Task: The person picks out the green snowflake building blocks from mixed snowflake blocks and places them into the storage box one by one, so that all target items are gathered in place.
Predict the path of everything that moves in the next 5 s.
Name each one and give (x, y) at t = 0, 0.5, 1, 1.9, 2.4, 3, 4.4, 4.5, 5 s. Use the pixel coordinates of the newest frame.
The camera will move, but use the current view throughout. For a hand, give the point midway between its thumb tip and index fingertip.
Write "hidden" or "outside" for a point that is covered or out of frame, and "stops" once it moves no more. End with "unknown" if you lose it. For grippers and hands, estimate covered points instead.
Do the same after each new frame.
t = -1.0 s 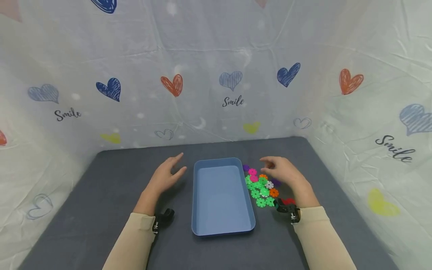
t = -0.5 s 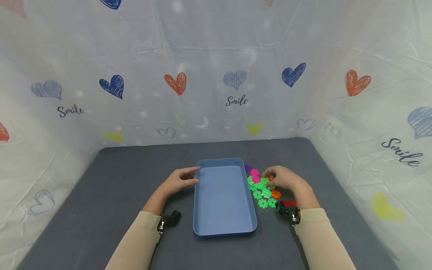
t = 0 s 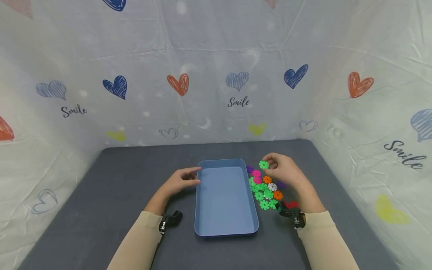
green snowflake block: (264, 165) (224, 181) (206, 218) (205, 230) stops
green snowflake block: (256, 187) (256, 187) (256, 187) (256, 187) (256, 187) (255, 187) (209, 207) (207, 213) (204, 215)
right hand: (262, 167) (222, 182) (203, 218) (218, 196) (247, 178) (250, 182) (206, 207) (205, 212) (203, 215)

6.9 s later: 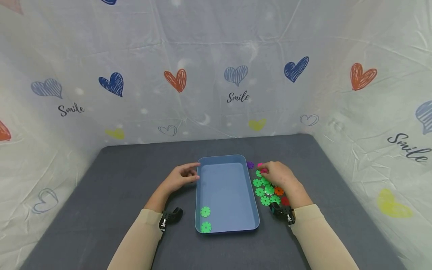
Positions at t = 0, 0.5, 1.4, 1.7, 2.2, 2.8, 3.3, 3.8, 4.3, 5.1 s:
green snowflake block: (259, 173) (259, 173) (250, 160) (240, 160) (218, 175) (210, 194) (209, 194) (205, 197) stops
right hand: (258, 172) (258, 173) (249, 158) (238, 160) (215, 176) (207, 194) (208, 194) (206, 194) (226, 170) (261, 185)

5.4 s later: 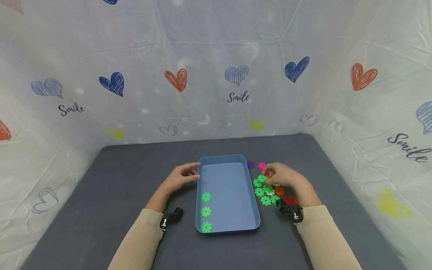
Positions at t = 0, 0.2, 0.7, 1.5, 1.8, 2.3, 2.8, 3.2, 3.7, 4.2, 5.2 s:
green snowflake block: (262, 178) (260, 168) (237, 160) (207, 180) (207, 184) stops
green snowflake block: (257, 183) (257, 183) (257, 183) (257, 183) (257, 183) (257, 183) (257, 183) (257, 183) (257, 171) (223, 160) (205, 174)
right hand: (262, 180) (260, 170) (236, 162) (205, 181) (205, 185) (207, 181) (252, 175) (256, 185) (252, 171) (220, 157) (205, 169)

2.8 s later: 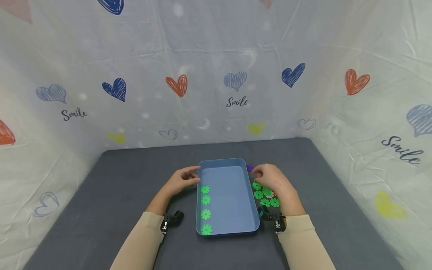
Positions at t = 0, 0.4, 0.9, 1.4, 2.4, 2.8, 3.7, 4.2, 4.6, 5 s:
green snowflake block: (257, 185) (256, 185) (256, 174) (223, 163) (205, 177) stops
green snowflake block: (267, 192) (267, 192) (267, 192) (267, 192) (267, 192) (267, 192) (267, 189) (249, 180) (223, 209) (222, 226)
right hand: (252, 178) (255, 188) (251, 174) (220, 160) (205, 171) (232, 163) (267, 188) (248, 180) (221, 209) (221, 225)

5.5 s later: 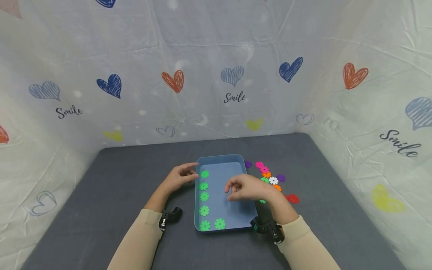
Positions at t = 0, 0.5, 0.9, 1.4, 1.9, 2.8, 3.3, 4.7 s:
green snowflake block: (256, 191) (256, 191) (256, 190) (259, 173) (240, 163) (218, 208) stops
right hand: (226, 198) (252, 184) (256, 193) (258, 174) (240, 164) (218, 209) (234, 181) (266, 172)

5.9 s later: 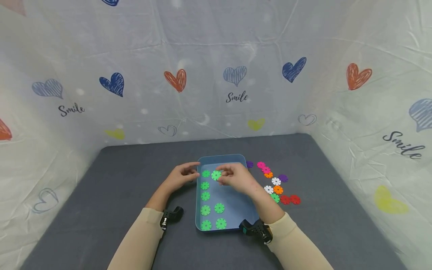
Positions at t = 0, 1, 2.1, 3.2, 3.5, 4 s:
green snowflake block: (216, 175) (216, 194) stops
green snowflake block: (265, 198) (265, 198) (264, 198) (249, 154) (233, 156) (217, 172)
right hand: (216, 175) (218, 190) (262, 200) (246, 153) (232, 155) (216, 170)

